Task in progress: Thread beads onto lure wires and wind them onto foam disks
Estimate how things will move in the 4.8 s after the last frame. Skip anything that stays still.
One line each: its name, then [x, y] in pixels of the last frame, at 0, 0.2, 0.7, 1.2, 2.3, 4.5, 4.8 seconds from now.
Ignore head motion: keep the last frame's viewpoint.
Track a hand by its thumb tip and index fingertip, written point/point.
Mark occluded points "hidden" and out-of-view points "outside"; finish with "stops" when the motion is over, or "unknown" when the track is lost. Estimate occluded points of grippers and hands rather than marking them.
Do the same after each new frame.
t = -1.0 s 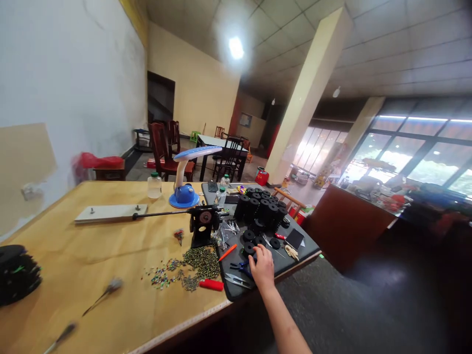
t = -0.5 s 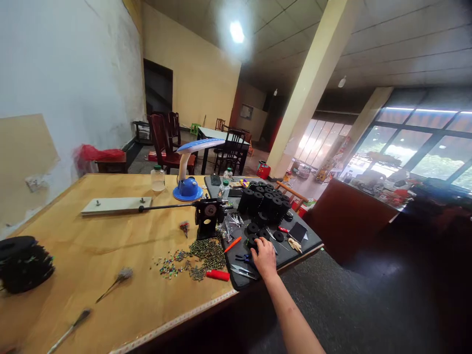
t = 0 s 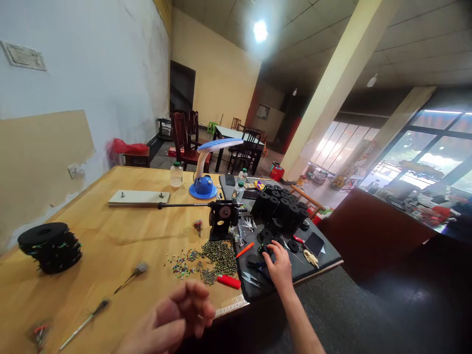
black foam disk: [268, 254] [253, 264] [206, 307] [195, 338] [215, 297] stops
orange bundle of beaded wires: [41, 334] [41, 334] [41, 334] [41, 334] [41, 334] [67, 326] [142, 345]
right hand: [266, 254]/[266, 249] [253, 276]/[251, 267] [220, 314]/[220, 306] outside/[186, 342] [221, 293]/[222, 287] [168, 328]/[173, 339] [159, 335]/[166, 347]

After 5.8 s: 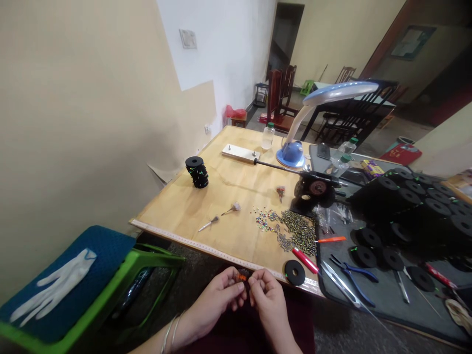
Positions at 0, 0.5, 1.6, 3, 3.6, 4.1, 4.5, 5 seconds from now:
orange bundle of beaded wires: [241, 277] [235, 275] [235, 276] [240, 283] [235, 281] [231, 282] [231, 267] [217, 259]
left hand: [248, 284]/[244, 285] [246, 280]/[242, 285] [247, 281]/[241, 287] [248, 288]/[245, 294] [245, 293]/[244, 294] [250, 287]/[248, 292] [242, 268]/[244, 269] [231, 261]/[233, 261]
right hand: [248, 275]/[252, 286] [248, 280]/[250, 293] [248, 280]/[249, 292] [251, 278]/[253, 286] [255, 274]/[256, 284] [253, 278]/[254, 286] [250, 293]/[254, 299] [259, 281]/[261, 291]

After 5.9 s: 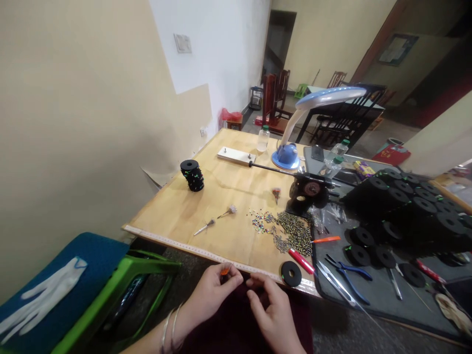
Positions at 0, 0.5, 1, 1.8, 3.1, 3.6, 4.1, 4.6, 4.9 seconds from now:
orange bundle of beaded wires: [224, 271] [225, 276] [220, 275] [189, 217] stops
gray wire bundle with white stem: [206, 225] [206, 225] [206, 225] [206, 225] [206, 225] [206, 225] [208, 224] [235, 279] [242, 292]
left hand: [244, 276]/[238, 285] [239, 275]/[237, 289] [234, 277]/[230, 290] [187, 224]/[191, 217] [240, 274]/[237, 287] [243, 278]/[239, 290] [206, 226]/[212, 222] [241, 276]/[235, 276] [248, 287]/[240, 286]
right hand: [251, 291]/[250, 282] [244, 272]/[242, 263] [231, 280]/[232, 283] [260, 266]/[259, 275] [259, 284]/[259, 260] [243, 283]/[241, 290] [253, 270]/[252, 279] [253, 271]/[254, 281] [253, 277]/[253, 289]

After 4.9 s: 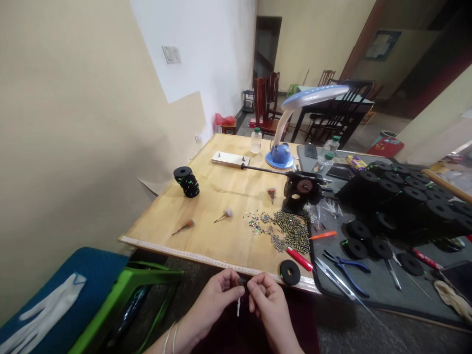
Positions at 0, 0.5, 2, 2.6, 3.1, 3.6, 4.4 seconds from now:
left hand: [246, 290]/[238, 289] [247, 290]/[239, 293] [243, 285]/[238, 291] [246, 291]/[240, 296] stops
right hand: [249, 279]/[251, 291] [243, 283]/[246, 291] [243, 291]/[247, 306] [246, 285]/[246, 296] [247, 283]/[248, 294] [251, 281]/[252, 291] [250, 280]/[251, 290]

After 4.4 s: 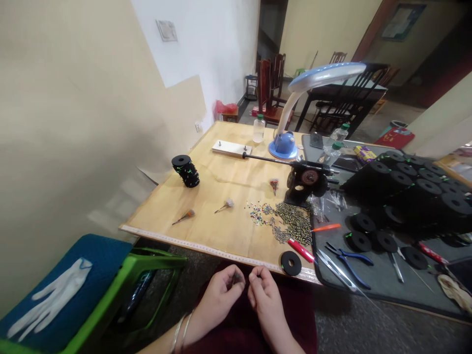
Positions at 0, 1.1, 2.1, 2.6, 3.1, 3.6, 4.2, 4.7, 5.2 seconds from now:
gray wire bundle with white stem: [236, 282] [218, 265] [224, 269] [237, 265] [233, 248] [230, 234] stops
left hand: [243, 284]/[242, 288] [226, 258]/[230, 258] [242, 269]/[236, 280] [249, 268]/[245, 277] [248, 238]/[249, 231] [271, 221]/[272, 225] [262, 245]/[266, 251] [249, 249]/[252, 256] [256, 268]/[257, 276]
right hand: [251, 270]/[252, 280] [252, 281]/[256, 287] [258, 272]/[259, 256] [246, 275]/[248, 286] [276, 271]/[273, 280] [280, 278]/[275, 286] [280, 276]/[275, 283] [274, 275]/[271, 282] [259, 276]/[256, 286]

